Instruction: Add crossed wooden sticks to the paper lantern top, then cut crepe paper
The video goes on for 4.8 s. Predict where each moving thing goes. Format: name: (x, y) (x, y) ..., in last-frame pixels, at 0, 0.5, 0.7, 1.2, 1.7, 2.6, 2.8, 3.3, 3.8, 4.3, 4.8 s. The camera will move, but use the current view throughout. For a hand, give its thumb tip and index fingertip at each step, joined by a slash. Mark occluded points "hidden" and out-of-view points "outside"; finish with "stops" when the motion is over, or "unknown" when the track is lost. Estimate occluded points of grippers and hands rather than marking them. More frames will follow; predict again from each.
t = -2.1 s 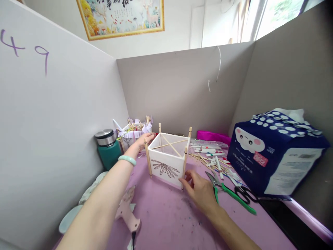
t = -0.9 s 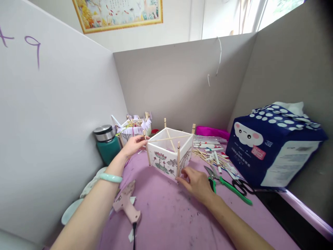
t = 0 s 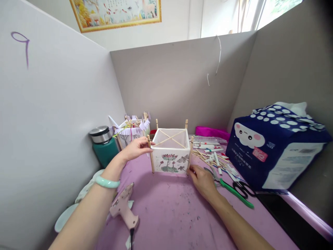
left hand: (154, 150)/(156, 145) (152, 150)/(155, 148) (153, 151)/(155, 148) (165, 132)/(167, 134) (170, 143)/(177, 137) (170, 140)/(178, 133) (170, 140)/(178, 133) (170, 142)/(177, 129) (149, 135)/(148, 132) (157, 128)/(158, 132) (164, 144)/(166, 144)
right hand: (189, 170)/(188, 170) (190, 171)/(189, 172) (189, 171)/(188, 173) (189, 171)/(189, 172) (190, 172)/(189, 171) (191, 173)/(189, 173) (191, 173)/(189, 174) (191, 174)/(189, 174) (200, 146)/(197, 147) (187, 129)/(183, 128) (185, 130)/(181, 130)

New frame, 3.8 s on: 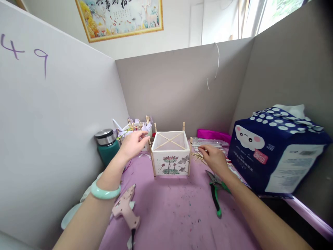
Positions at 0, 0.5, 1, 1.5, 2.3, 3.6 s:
left hand: (150, 137)/(149, 134) (158, 131)/(159, 134) (165, 145)/(167, 146) (164, 147)/(166, 147) (165, 146)/(166, 146) (156, 163)/(155, 164)
right hand: (200, 148)/(198, 149) (188, 131)/(183, 131) (185, 133)/(182, 132) (185, 133)/(182, 133) (186, 134)/(182, 132) (190, 173)/(190, 175)

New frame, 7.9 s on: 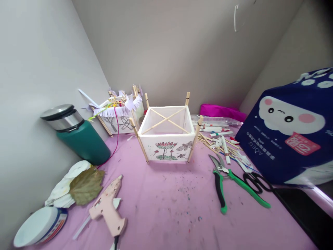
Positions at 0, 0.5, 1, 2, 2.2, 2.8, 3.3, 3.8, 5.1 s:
green and black pruning shears: (227, 178) (227, 178) (227, 178) (227, 178) (227, 178) (227, 178) (234, 187) (192, 237) (175, 248)

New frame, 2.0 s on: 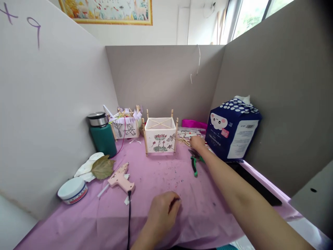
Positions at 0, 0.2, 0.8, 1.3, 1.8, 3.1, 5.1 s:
green and black pruning shears: (195, 160) (195, 160) (195, 160) (201, 161) (176, 174) (168, 178) (157, 186)
left hand: (178, 201)/(181, 206) (177, 201)/(181, 206) (178, 201)/(181, 206) (185, 179)/(182, 179) (180, 178)/(177, 182) (169, 186)/(167, 183) (156, 192)/(155, 187)
right hand: (190, 142)/(192, 141) (186, 142)/(189, 141) (203, 144)/(203, 145) (209, 164)/(210, 164) (188, 184)/(185, 179) unknown

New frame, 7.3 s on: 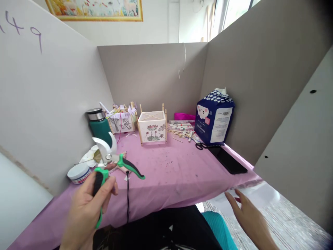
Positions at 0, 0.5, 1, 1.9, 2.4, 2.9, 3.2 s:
green and black pruning shears: (112, 167) (114, 158) (114, 136) (131, 136) (124, 138) stops
left hand: (114, 178)/(113, 177) (119, 166)/(116, 171) (113, 137)/(116, 144) (131, 137)/(131, 134) (154, 146)/(159, 141) (188, 166)/(186, 145) (121, 173)/(124, 173)
right hand: (230, 198)/(236, 194) (225, 192)/(229, 202) unknown

